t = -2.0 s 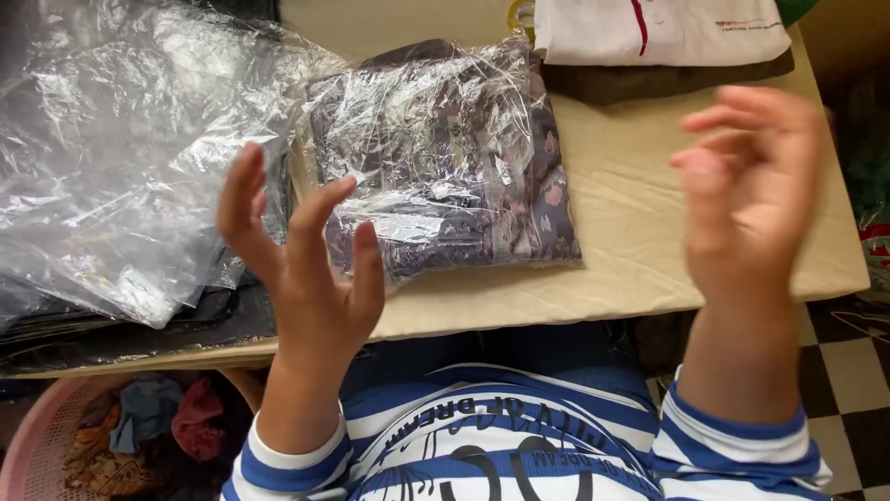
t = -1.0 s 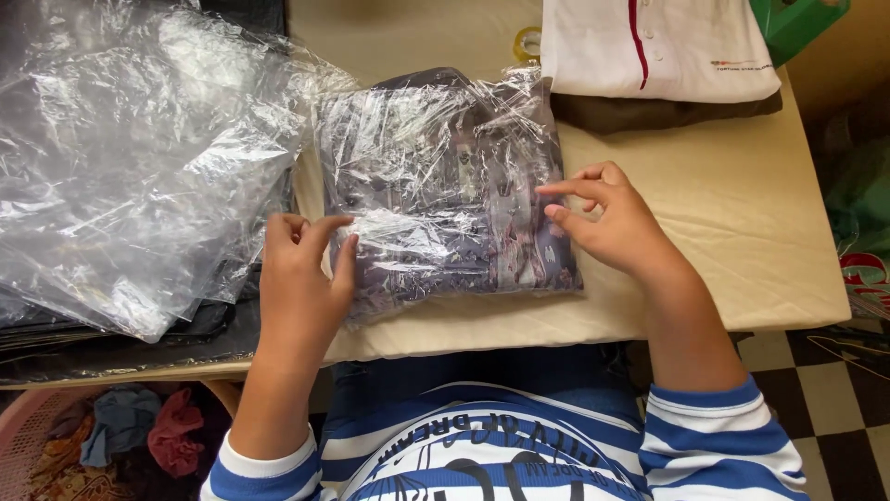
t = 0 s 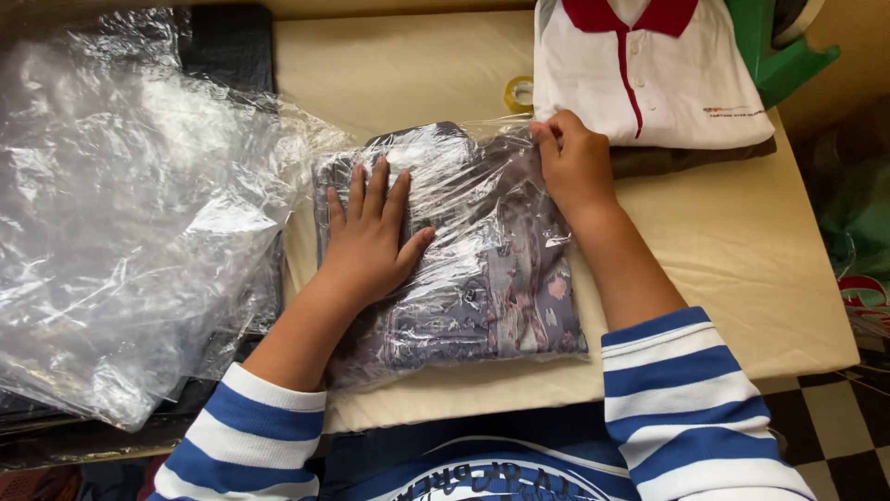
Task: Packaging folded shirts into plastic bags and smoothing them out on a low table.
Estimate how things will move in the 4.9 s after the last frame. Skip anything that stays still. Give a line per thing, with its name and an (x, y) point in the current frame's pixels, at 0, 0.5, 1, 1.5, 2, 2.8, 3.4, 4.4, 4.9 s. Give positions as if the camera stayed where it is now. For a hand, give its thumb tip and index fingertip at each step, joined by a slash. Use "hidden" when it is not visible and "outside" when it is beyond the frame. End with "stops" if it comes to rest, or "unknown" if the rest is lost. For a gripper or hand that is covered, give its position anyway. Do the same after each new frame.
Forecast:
purple patterned shirt in clear bag: (448, 250) (452, 252) (446, 230) stops
small piece of clear tape: hidden hidden hidden hidden hidden hidden hidden (546, 361) (544, 383)
left hand: (434, 230)/(404, 174) (419, 256)/(395, 196) (472, 233)/(483, 182) (799, 100)/(805, 57) (808, 70)/(816, 50) (788, 82)/(821, 59) (769, 118)/(798, 96) (538, 376)/(534, 371) (527, 387)/(523, 381)
right hand: (532, 127)/(542, 141) (558, 192)/(569, 158) outside/(887, 58) (850, 46)/(835, 64) (853, 42)/(851, 49) (800, 87)/(786, 98) outside (581, 374)/(547, 361) (554, 391)/(553, 317)

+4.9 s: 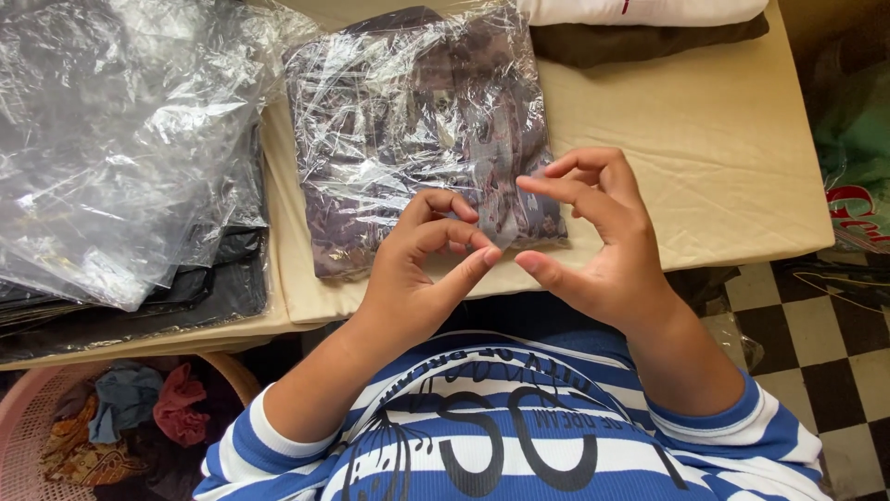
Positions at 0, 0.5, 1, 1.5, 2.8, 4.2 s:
small piece of clear tape: (509, 255) (501, 247) (590, 191) (549, 150) (440, 142) hidden
left hand: (492, 259)/(489, 255) (491, 276)/(487, 271) (429, 187)/(415, 123) (433, 170)/(440, 168) (416, 154)/(422, 136) (435, 173)/(438, 169)
right hand: (518, 259)/(522, 188) (523, 237)/(510, 239) (624, 169)/(604, 182) (559, 157)/(558, 141) (455, 142)/(458, 60) (479, 105)/(483, 57)

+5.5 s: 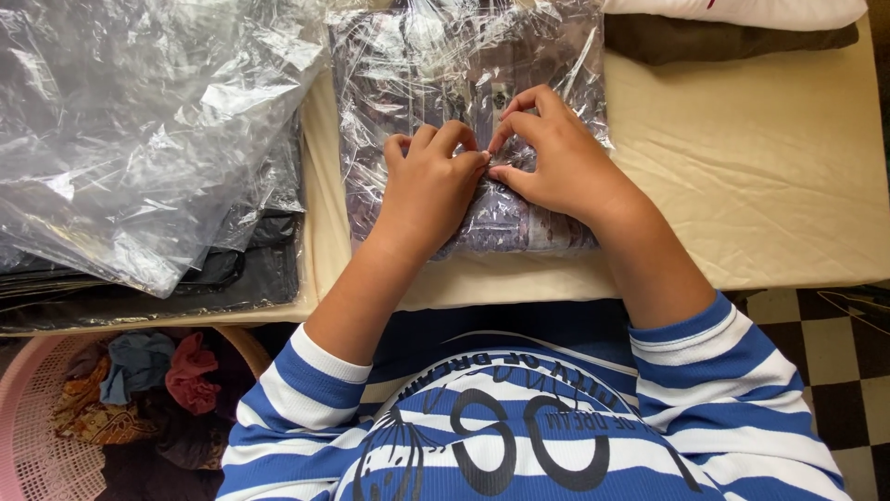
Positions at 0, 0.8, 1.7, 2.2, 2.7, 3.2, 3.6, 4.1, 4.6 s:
purple patterned shirt in clear bag: (470, 125) (474, 127) (475, 128) (478, 120) (471, 121) outside (496, 23) (492, 37) (459, 58)
empty clear plastic bag: hidden hidden (228, 356) (228, 356) (228, 301) (193, 301) (199, 291) stops
left hand: (477, 167)/(481, 164) (479, 167)/(477, 171) (489, 196)/(500, 160) (440, 279)/(444, 244) (338, 227)/(301, 186) (338, 232)/(305, 190) (344, 230)/(304, 186) (349, 237)/(308, 191) (347, 237)/(308, 190)
right hand: (498, 174)/(502, 155) (510, 175)/(516, 99) (507, 141)/(520, 111) (502, 268)/(484, 181) (534, 155)/(488, 123) outside (545, 75)/(537, 90) (563, 59)/(611, 42) (434, 173)/(441, 82)

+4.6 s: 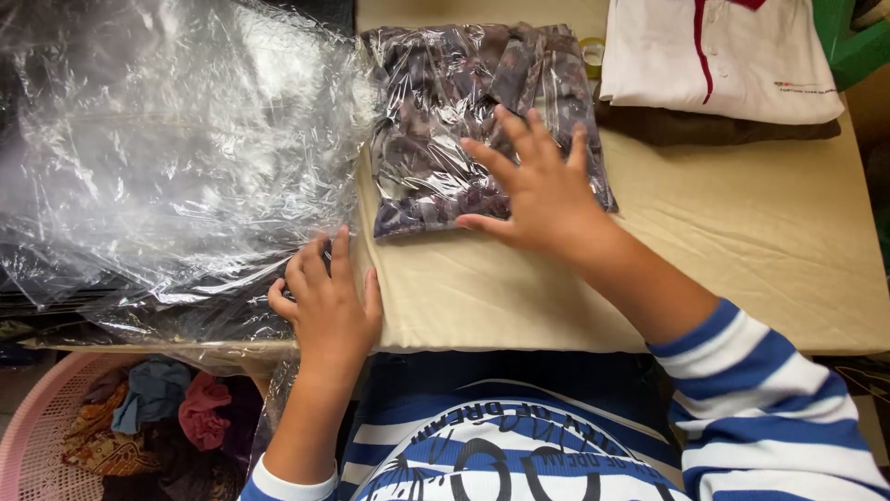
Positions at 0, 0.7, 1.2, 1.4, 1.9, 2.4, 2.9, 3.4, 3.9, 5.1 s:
purple patterned shirt in clear bag: (484, 125) (494, 67) stops
empty clear plastic bag: (243, 317) (268, 293) (357, 289) (434, 283) (557, 297) (629, 269) (566, 251) (482, 185) (470, 186) (454, 202)
left hand: (373, 273)/(340, 230) (364, 253)/(347, 199) (289, 197)/(259, 165) (278, 180)/(260, 163) (491, 241)/(480, 231) (471, 180)/(460, 63) (467, 34)/outside outside/(344, 11) outside outside
right hand: (456, 219)/(465, 139) (385, 225)/(398, 184) (463, 203)/(456, 200) (587, 179)/(581, 188) (762, 197)/(745, 196) (867, 123)/(858, 119) (676, 100)/(811, 15) (695, 73)/(711, 67) (585, 111)/(580, 94) (451, 68)/(463, 62)

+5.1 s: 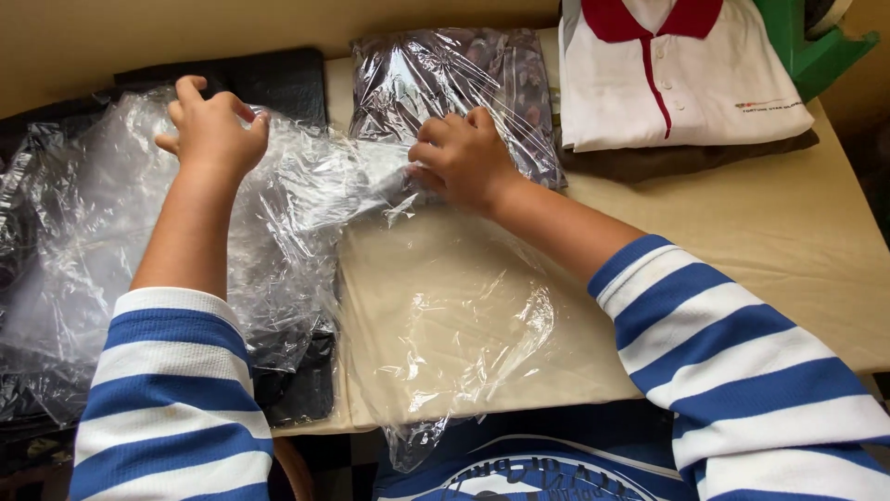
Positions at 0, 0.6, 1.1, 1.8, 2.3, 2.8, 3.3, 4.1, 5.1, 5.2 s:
empty clear plastic bag: (438, 278) (434, 258) (440, 264) (442, 262) (444, 259) (437, 273) stops
white polo shirt with red collar: (674, 72) (674, 72) (674, 72) (674, 72) (668, 88) hidden hidden (711, 288) (729, 318) (735, 301)
left hand: (262, 117)/(245, 126) (282, 141)/(248, 106) (337, 105)/(337, 103) (420, 142)/(415, 88) (456, 267)/(453, 197) (382, 135)/(312, 87) (266, 78)/(259, 92) (455, 188)/(454, 139) (579, 436)/(587, 380) (637, 472)/(603, 401)
right hand: (407, 164)/(418, 156) (435, 115)/(447, 124) (427, 95)/(447, 110) (472, 218)/(457, 165) (664, 162)/(650, 107) unknown

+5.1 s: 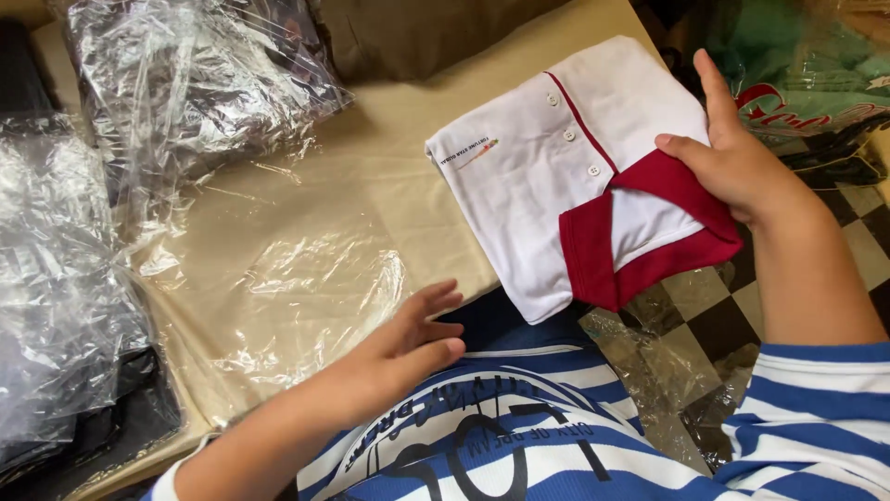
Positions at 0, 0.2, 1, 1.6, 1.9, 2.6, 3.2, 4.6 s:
empty clear plastic bag: (271, 244) (271, 244) (271, 244) (263, 246) (270, 259) (274, 250) (277, 194) (294, 200)
white polo shirt with red collar: (577, 181) (571, 164) (532, 138) (598, 171) (603, 190) (612, 192) (521, 86) (560, 124)
left hand: (453, 344)/(460, 288) (519, 353)/(493, 300) (538, 363)/(550, 304) (329, 370)/(319, 335) (304, 377)/(319, 331) (322, 340)/(318, 328) (338, 258)/(338, 256) (300, 249)/(302, 251)
right hand: (670, 142)/(677, 73) (653, 154)/(626, 144) (597, 219)/(581, 191) (651, 218)/(636, 193) (652, 237)/(631, 200) (660, 238)/(640, 199) (596, 121)/(590, 100) (392, 261)/(394, 255)

